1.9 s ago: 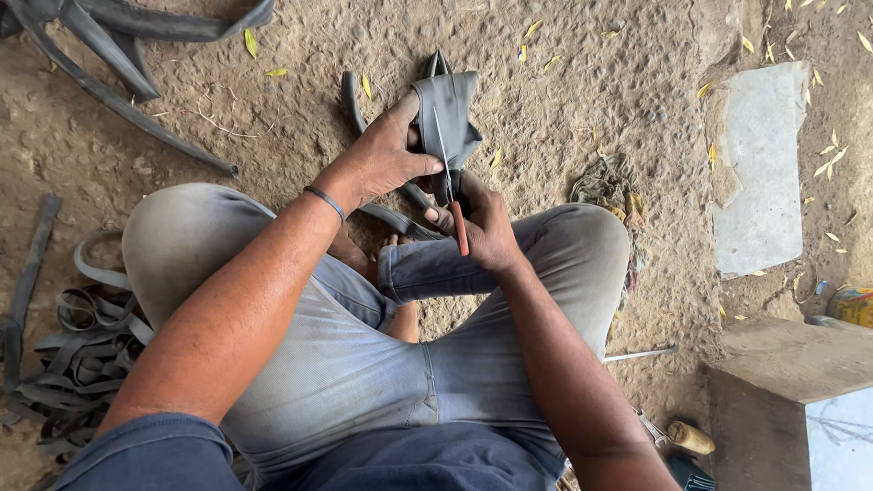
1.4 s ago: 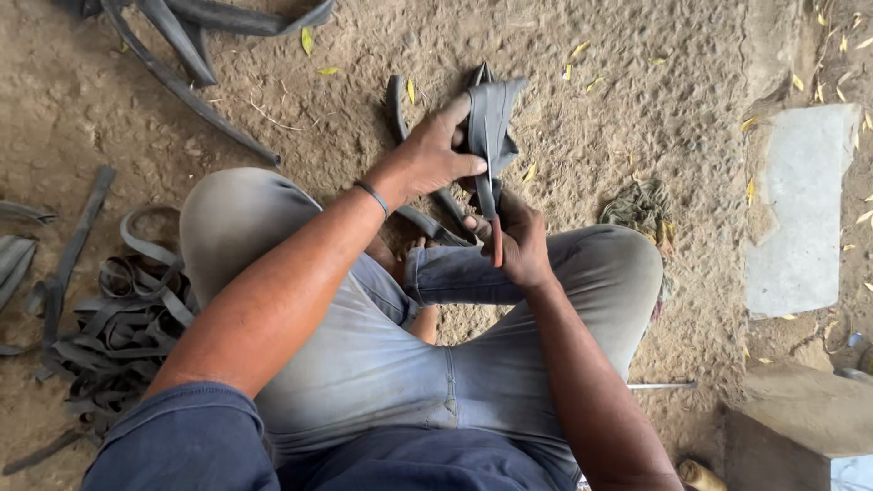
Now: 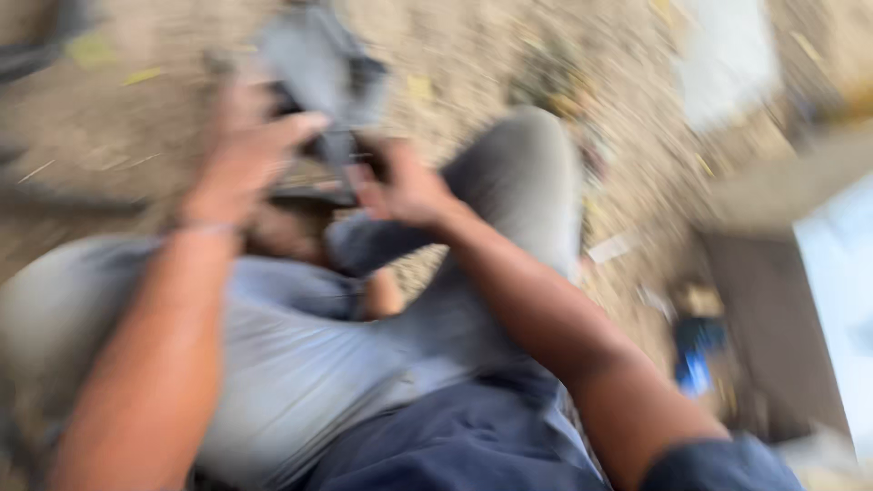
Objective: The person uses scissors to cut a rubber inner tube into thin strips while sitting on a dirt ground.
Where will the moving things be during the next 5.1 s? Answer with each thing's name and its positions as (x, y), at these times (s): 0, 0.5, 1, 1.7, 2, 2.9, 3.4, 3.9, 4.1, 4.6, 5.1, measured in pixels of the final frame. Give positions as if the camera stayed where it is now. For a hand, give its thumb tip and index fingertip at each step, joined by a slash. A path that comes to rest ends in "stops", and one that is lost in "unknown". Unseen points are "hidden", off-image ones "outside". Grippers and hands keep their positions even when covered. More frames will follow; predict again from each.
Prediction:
red-handled scissors: (349, 164) (345, 135) (342, 122) (367, 157) (362, 162) (365, 170) (366, 169) (371, 174) stops
gray rubber inner tube piece: (314, 75) (339, 74) (359, 94) (346, 82) (345, 81) (350, 92) (351, 103) (342, 94) (347, 96) (348, 104) (338, 91)
left hand: (333, 116)/(316, 61) (343, 121)/(328, 38) (356, 124)/(354, 85) (348, 139)/(333, 55) (335, 124)/(323, 54) (343, 143)/(328, 60) (339, 135)/(342, 102) (343, 145)/(329, 76) (345, 151)/(333, 76) (344, 147)/(340, 89) (341, 138)/(338, 81)
right hand: (357, 177)/(350, 145) (347, 167)/(360, 134) (330, 161)/(346, 112) (352, 186)/(363, 148) (353, 181)/(365, 165) (367, 183)/(366, 169) (365, 180)/(364, 173) (362, 190)/(366, 179) (362, 192)/(368, 176) (361, 185)/(370, 180) (371, 186)/(371, 169)

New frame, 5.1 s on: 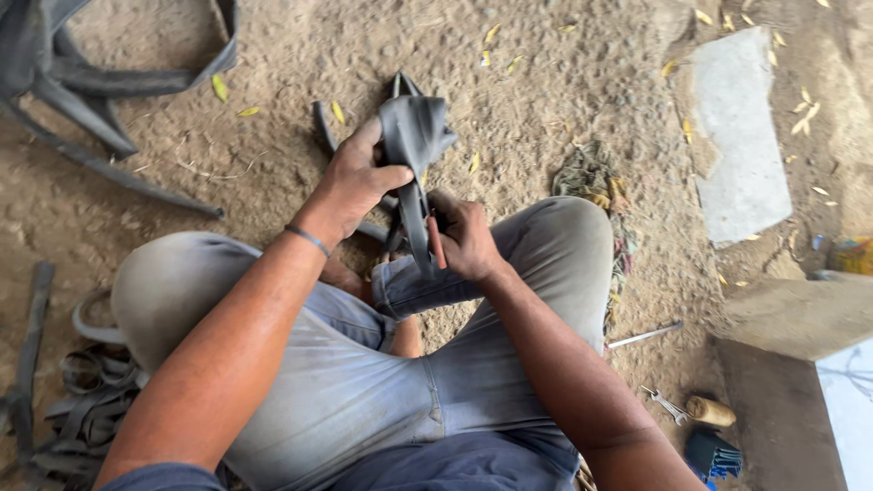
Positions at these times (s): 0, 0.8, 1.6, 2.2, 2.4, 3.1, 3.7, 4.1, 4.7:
gray rubber inner tube piece: (413, 132) (423, 139) (420, 134) (414, 138) (418, 139) (413, 133) (410, 136) (393, 120) (363, 100)
left hand: (408, 172)/(413, 124) (418, 184)/(419, 133) (413, 177)/(414, 120) (407, 173)/(396, 103) (399, 162)/(396, 124) (406, 169)/(409, 134) (404, 182)/(404, 123) (385, 165)/(384, 120) (363, 146)/(352, 86)
right hand: (423, 218)/(425, 203) (425, 211)/(434, 204) (420, 214)/(425, 203) (421, 211)/(425, 209) (415, 216)/(424, 212) (412, 231)/(421, 218) (417, 233)/(423, 224) (420, 241)/(421, 215) (425, 238)/(431, 223)

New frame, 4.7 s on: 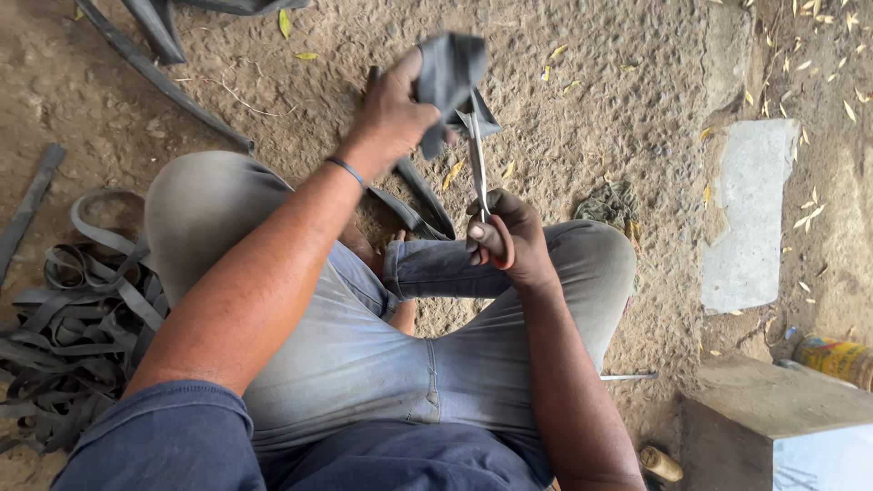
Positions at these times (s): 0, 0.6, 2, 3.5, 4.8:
red-handled scissors: (483, 199) (456, 193) (440, 167) (493, 190) (478, 193)
gray rubber inner tube piece: (452, 75) (488, 105) (454, 77) (481, 141) (486, 113)
left hand: (434, 119)/(444, 58) (474, 123)/(482, 96) (429, 89)/(441, 56) (471, 143)/(471, 141) (470, 153)/(481, 91)
right hand: (466, 228)/(472, 216) (449, 218)/(455, 202) (443, 200)/(454, 175) (475, 213)/(482, 215) (461, 211)/(463, 212)

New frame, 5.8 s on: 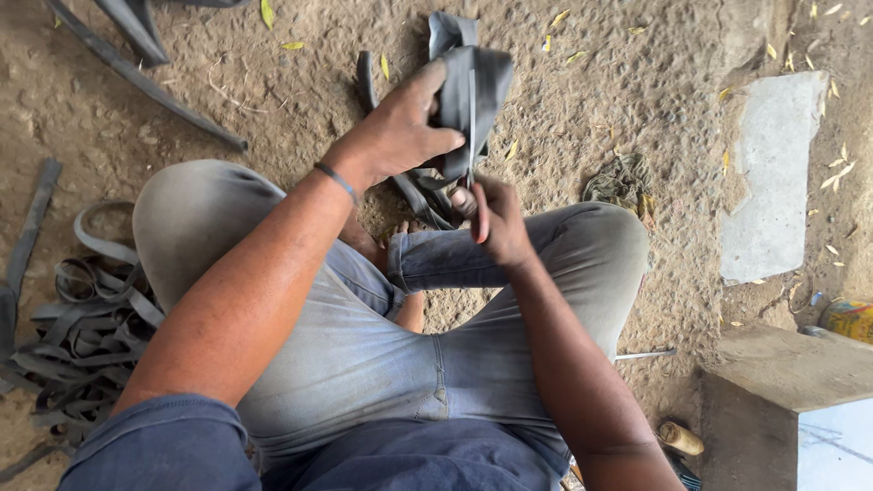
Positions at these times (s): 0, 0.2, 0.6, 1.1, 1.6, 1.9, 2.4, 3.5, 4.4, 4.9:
right hand: (453, 191)/(454, 195) (449, 194)/(451, 188) (441, 196)/(458, 205) (435, 198)/(452, 200) (432, 199)/(459, 204) (431, 196)/(455, 195) (448, 191)/(469, 164) (437, 192)/(458, 173) (438, 191)/(451, 163) (435, 194)/(461, 178)

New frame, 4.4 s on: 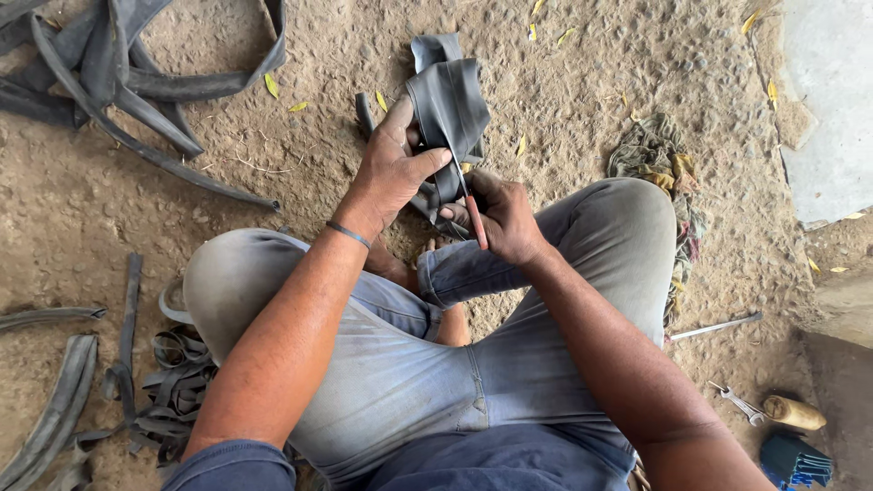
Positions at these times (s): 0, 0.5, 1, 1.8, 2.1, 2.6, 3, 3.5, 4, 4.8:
right hand: (440, 208)/(449, 177) (441, 210)/(464, 188) (443, 210)/(456, 186) (439, 207)/(461, 187) (440, 207)/(463, 190) (439, 215)/(463, 198) (441, 213)/(458, 188) stops

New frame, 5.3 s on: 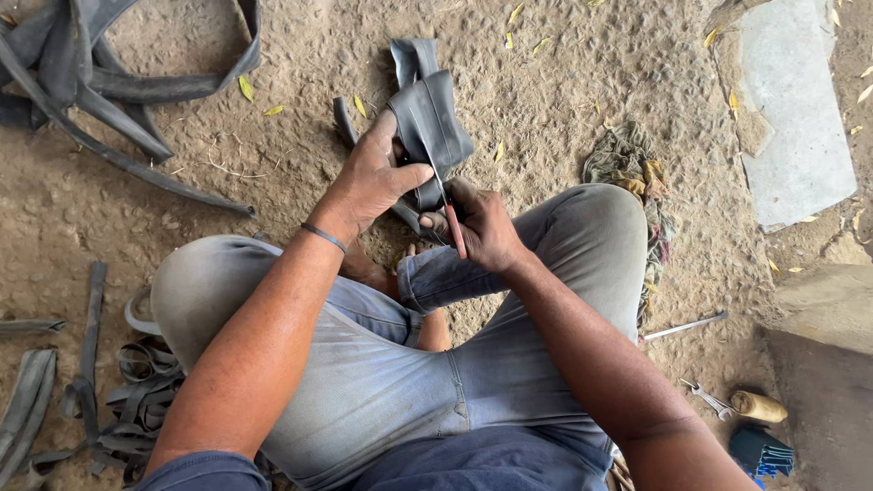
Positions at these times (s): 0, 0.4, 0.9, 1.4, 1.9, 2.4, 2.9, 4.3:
right hand: (421, 218)/(439, 202) (421, 217)/(442, 201) (424, 216)/(445, 201) (422, 217)/(444, 193) (433, 224)/(431, 193) (423, 223)/(455, 204) (429, 209)/(453, 203) (436, 206)/(450, 194)

